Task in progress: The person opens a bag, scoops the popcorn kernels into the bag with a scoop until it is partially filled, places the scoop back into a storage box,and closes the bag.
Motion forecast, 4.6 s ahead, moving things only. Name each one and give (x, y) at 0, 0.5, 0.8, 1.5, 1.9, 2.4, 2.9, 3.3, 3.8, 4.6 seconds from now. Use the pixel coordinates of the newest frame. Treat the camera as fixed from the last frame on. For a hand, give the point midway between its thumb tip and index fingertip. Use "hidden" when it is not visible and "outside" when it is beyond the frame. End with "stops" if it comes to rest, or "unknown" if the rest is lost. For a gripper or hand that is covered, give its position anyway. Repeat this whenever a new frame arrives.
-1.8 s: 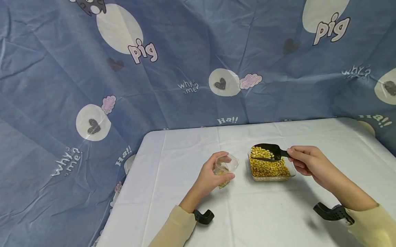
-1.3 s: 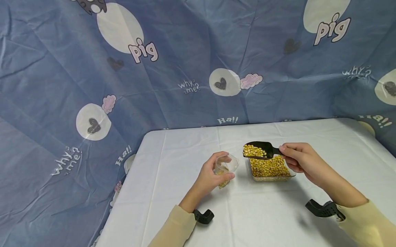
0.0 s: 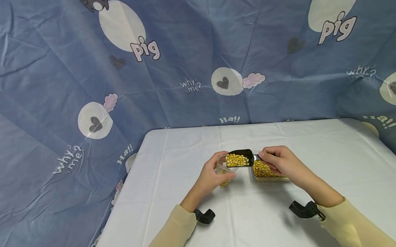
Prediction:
black plastic scoop: (244, 158) (240, 161) (240, 161) (239, 160) (238, 159) (237, 157) (237, 157) (240, 157) (251, 150) (266, 150)
right hand: (260, 160) (253, 161) (251, 161) (247, 157) (243, 154) (240, 151) (240, 153) (244, 153) (256, 146) (272, 147)

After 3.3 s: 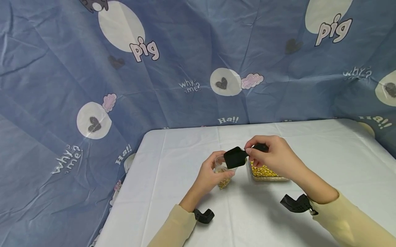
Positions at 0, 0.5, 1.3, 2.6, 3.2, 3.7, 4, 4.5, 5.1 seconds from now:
black plastic scoop: (238, 156) (249, 149) (264, 150) (275, 163) (283, 161) (290, 158) (289, 159) (287, 160) (283, 162)
right hand: (242, 152) (254, 146) (271, 146) (280, 159) (287, 157) (290, 153) (288, 154) (287, 154) (284, 157)

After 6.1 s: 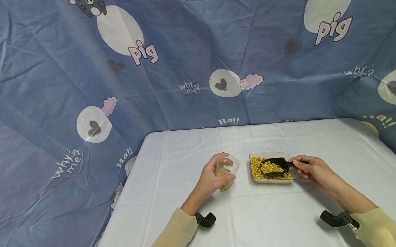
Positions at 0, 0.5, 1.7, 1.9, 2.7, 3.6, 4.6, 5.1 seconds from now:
black plastic scoop: (278, 165) (281, 164) (279, 162) (278, 161) (269, 156) (255, 156) (245, 157) (243, 157)
right hand: (286, 162) (289, 161) (288, 158) (288, 157) (279, 153) (264, 151) (252, 149) (249, 150)

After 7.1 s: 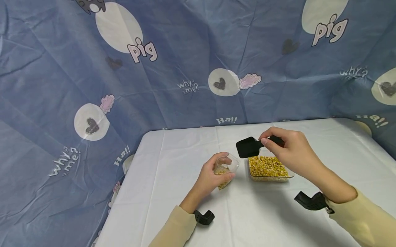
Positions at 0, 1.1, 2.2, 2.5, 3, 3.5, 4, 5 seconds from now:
black plastic scoop: (252, 146) (263, 161) (279, 164) (289, 162) (286, 163) (284, 164) (281, 164) (277, 164)
right hand: (256, 142) (265, 156) (282, 158) (290, 155) (286, 157) (284, 156) (283, 156) (289, 160)

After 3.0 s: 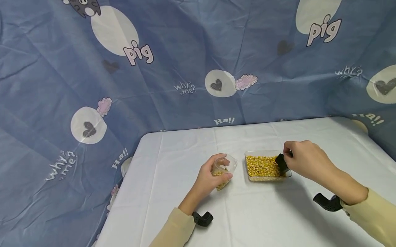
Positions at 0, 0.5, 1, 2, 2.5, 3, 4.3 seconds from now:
black plastic scoop: (283, 163) (281, 163) (278, 164) (274, 164) (274, 163) (274, 162) (260, 155)
right hand: (283, 156) (281, 156) (281, 155) (286, 159) (289, 159) (289, 158) (276, 150)

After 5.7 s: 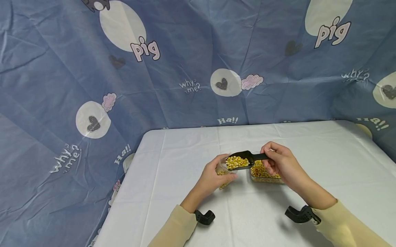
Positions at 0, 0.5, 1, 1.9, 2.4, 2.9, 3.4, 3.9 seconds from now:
black plastic scoop: (244, 161) (242, 161) (240, 160) (238, 159) (236, 157) (232, 155) (236, 152) (249, 147)
left hand: (229, 164) (230, 164) (230, 165) (229, 163) (228, 162) (225, 161) (224, 160) (221, 159)
right hand: (259, 152) (256, 152) (253, 151) (249, 149) (243, 146) (236, 145) (242, 143) (258, 138)

